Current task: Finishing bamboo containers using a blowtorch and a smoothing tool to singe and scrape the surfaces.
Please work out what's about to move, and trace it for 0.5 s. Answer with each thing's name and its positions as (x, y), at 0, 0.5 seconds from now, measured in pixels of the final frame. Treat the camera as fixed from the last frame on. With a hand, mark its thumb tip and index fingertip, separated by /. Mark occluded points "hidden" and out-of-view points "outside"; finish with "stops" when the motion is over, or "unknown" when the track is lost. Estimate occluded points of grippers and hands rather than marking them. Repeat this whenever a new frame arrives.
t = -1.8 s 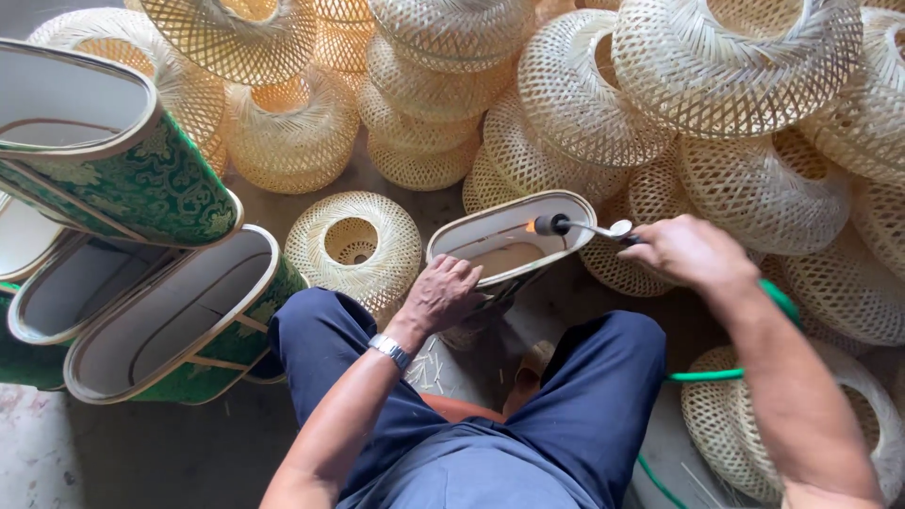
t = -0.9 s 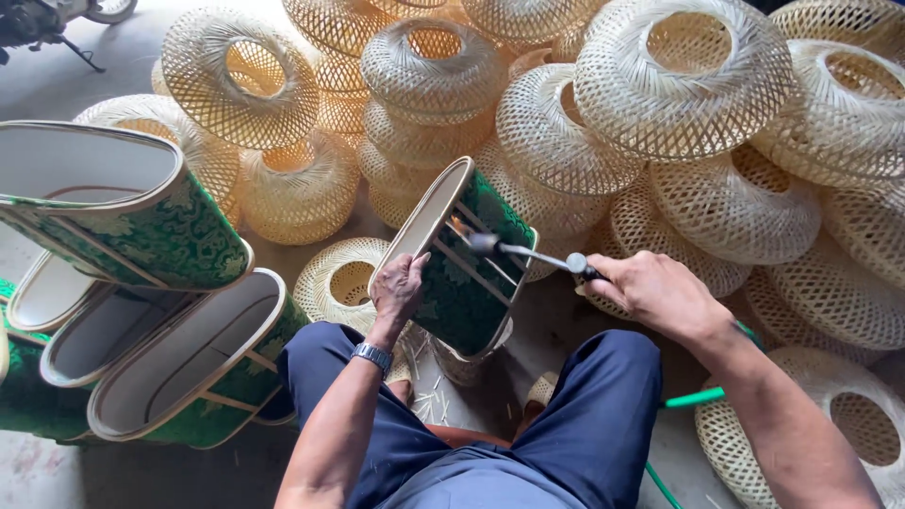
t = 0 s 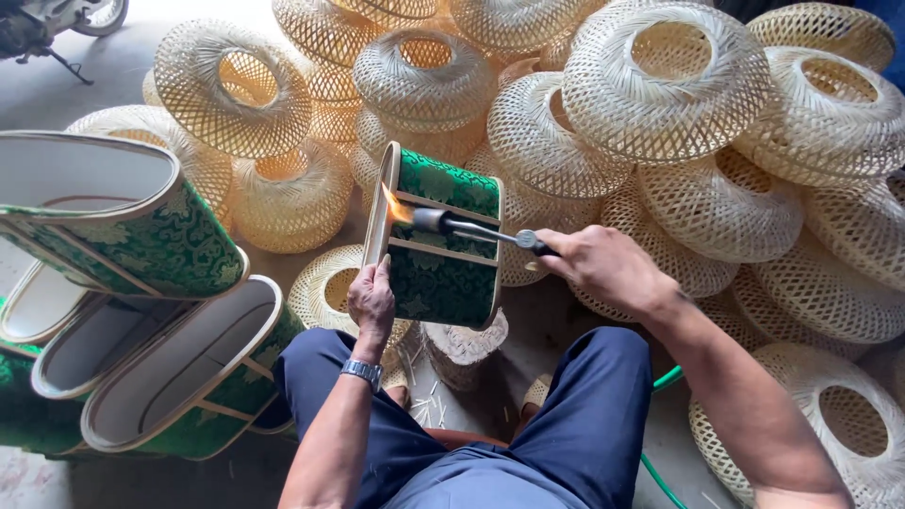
gas blowtorch with green hose: (495, 235) (599, 254)
green patterned oval bamboo container: (436, 238) (413, 234)
left hand: (384, 259)/(386, 274) (340, 266)/(354, 270)
right hand: (547, 262)/(541, 240) (640, 293)/(634, 272)

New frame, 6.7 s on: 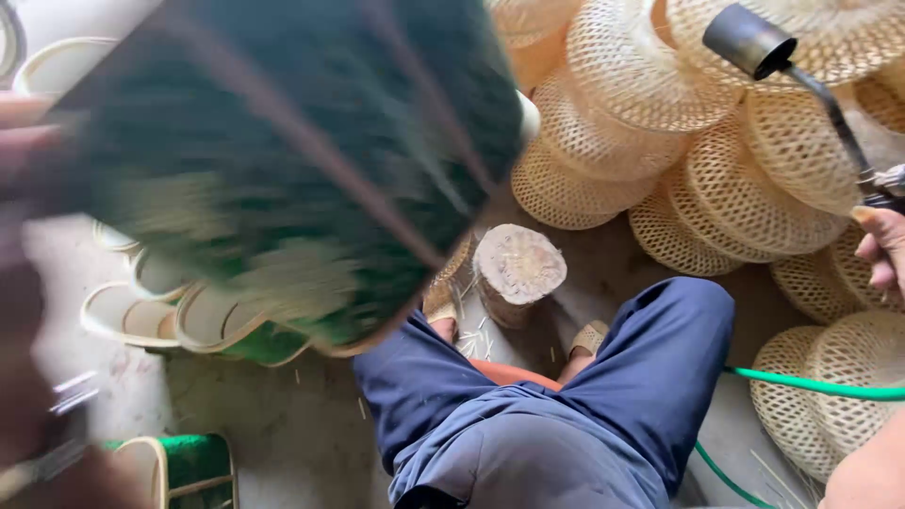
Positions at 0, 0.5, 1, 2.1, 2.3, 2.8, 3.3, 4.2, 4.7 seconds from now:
gas blowtorch with green hose: hidden (761, 217) (722, 219) (564, 206) (580, 202) (666, 208) (642, 200) (586, 168) (613, 229)
green patterned oval bamboo container: (290, 163) (554, 227) (548, 234) (538, 238) stops
left hand: (116, 122)/(155, 165) (539, 254)/(538, 245) (519, 275)/(519, 265) (448, 244)/(428, 224) (440, 244)/(418, 222) (438, 242)/(420, 223) (434, 243)/(417, 225) (403, 247)/(390, 231) (419, 243)/(407, 225)

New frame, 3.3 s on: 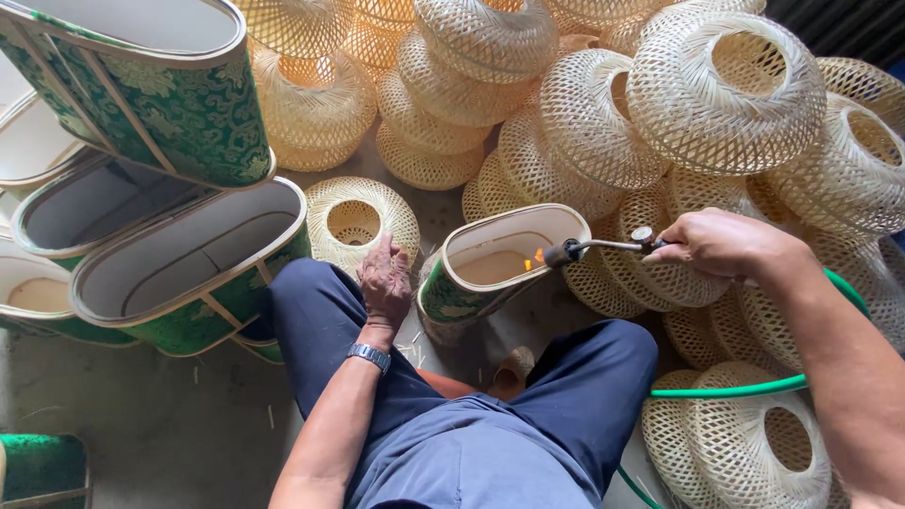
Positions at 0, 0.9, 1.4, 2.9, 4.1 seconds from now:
gas blowtorch with green hose: (611, 245) (567, 207) (583, 267) (593, 252) (535, 206)
green patterned oval bamboo container: (498, 266) (498, 266) (498, 266) (477, 247) (466, 198)
left hand: (403, 254)/(388, 232) (374, 253)/(361, 234) (390, 251)/(379, 231) (464, 245)/(450, 250) (397, 223)/(404, 228)
right hand: (648, 263)/(656, 264) (600, 226)/(598, 219) (628, 286)/(625, 272) (639, 280)/(632, 264) (587, 252)/(583, 226)

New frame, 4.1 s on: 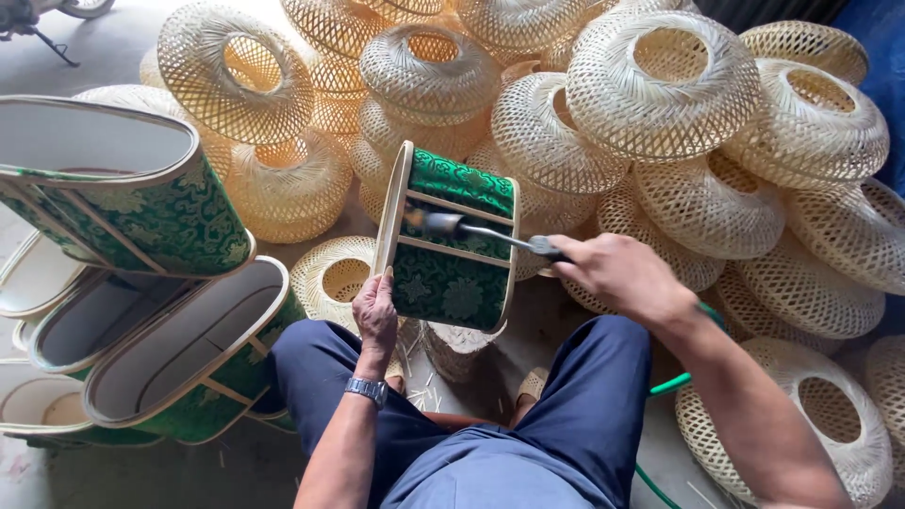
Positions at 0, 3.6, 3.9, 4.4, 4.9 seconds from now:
gas blowtorch with green hose: (506, 238) hidden (658, 193) (603, 249) (567, 220)
green patterned oval bamboo container: (120, 188) (183, 176) (432, 222) (477, 252) (477, 257)
left hand: (387, 274)/(395, 277) (234, 145)/(194, 143) (462, 238)/(439, 225) (489, 323)/(488, 318) (479, 328)/(467, 290)

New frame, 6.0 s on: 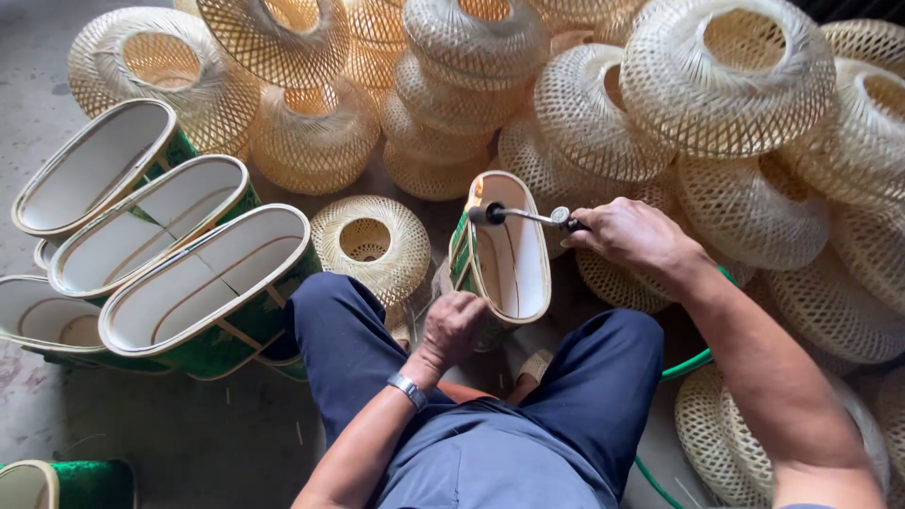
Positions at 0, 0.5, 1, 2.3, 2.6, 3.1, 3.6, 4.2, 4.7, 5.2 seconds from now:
gas blowtorch with green hose: (534, 216) (550, 271) (571, 295) (573, 222) (545, 271) (513, 274) (642, 225) (606, 291) (624, 270) (614, 272)
green patterned oval bamboo container: (501, 254) (501, 254) (501, 254) (501, 254) (506, 250) (505, 244) (490, 240) (425, 231) (406, 236) (400, 235)
left hand: (485, 316)/(485, 305) (450, 261)/(449, 254) (444, 261)/(442, 253) (472, 284)/(469, 279) (499, 312)/(496, 302) (516, 344)/(527, 322) (496, 306)/(501, 299) (355, 199)/(368, 209) (299, 198)/(319, 209) (275, 203)/(296, 212)
right hand: (571, 243)/(575, 231) (593, 295)/(604, 280) (621, 325)/(629, 310) (608, 242)/(621, 236) (571, 285)/(586, 274) (534, 280)/(541, 269) (676, 268)/(663, 261) (670, 330)/(654, 321) (686, 316)/(667, 309) (675, 310)/(657, 293)

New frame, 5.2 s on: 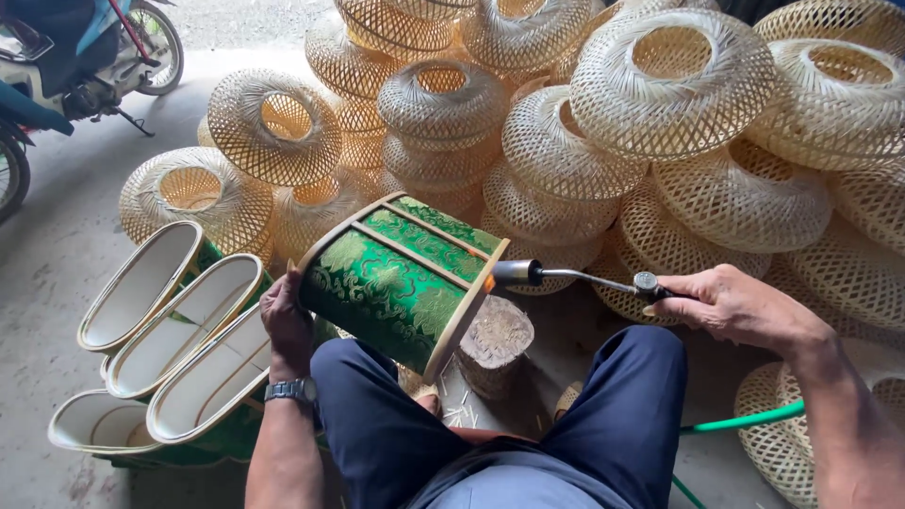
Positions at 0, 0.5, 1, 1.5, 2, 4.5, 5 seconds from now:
gas blowtorch with green hose: (594, 279) (538, 221) (624, 238) (557, 263) (551, 257) hidden hidden
green patterned oval bamboo container: (403, 283) (429, 313) (427, 249) (427, 242) (425, 232) outside outside
left hand: (288, 272)/(306, 278) (319, 268)/(335, 270) (329, 297)/(358, 282) (357, 299)/(379, 278) (364, 292)/(376, 277) outside (276, 422)/(266, 422)
right hand: (656, 303)/(640, 291) (607, 253)/(586, 237) (678, 286)/(667, 276) (602, 313)/(598, 285) (598, 302)/(593, 284) unknown

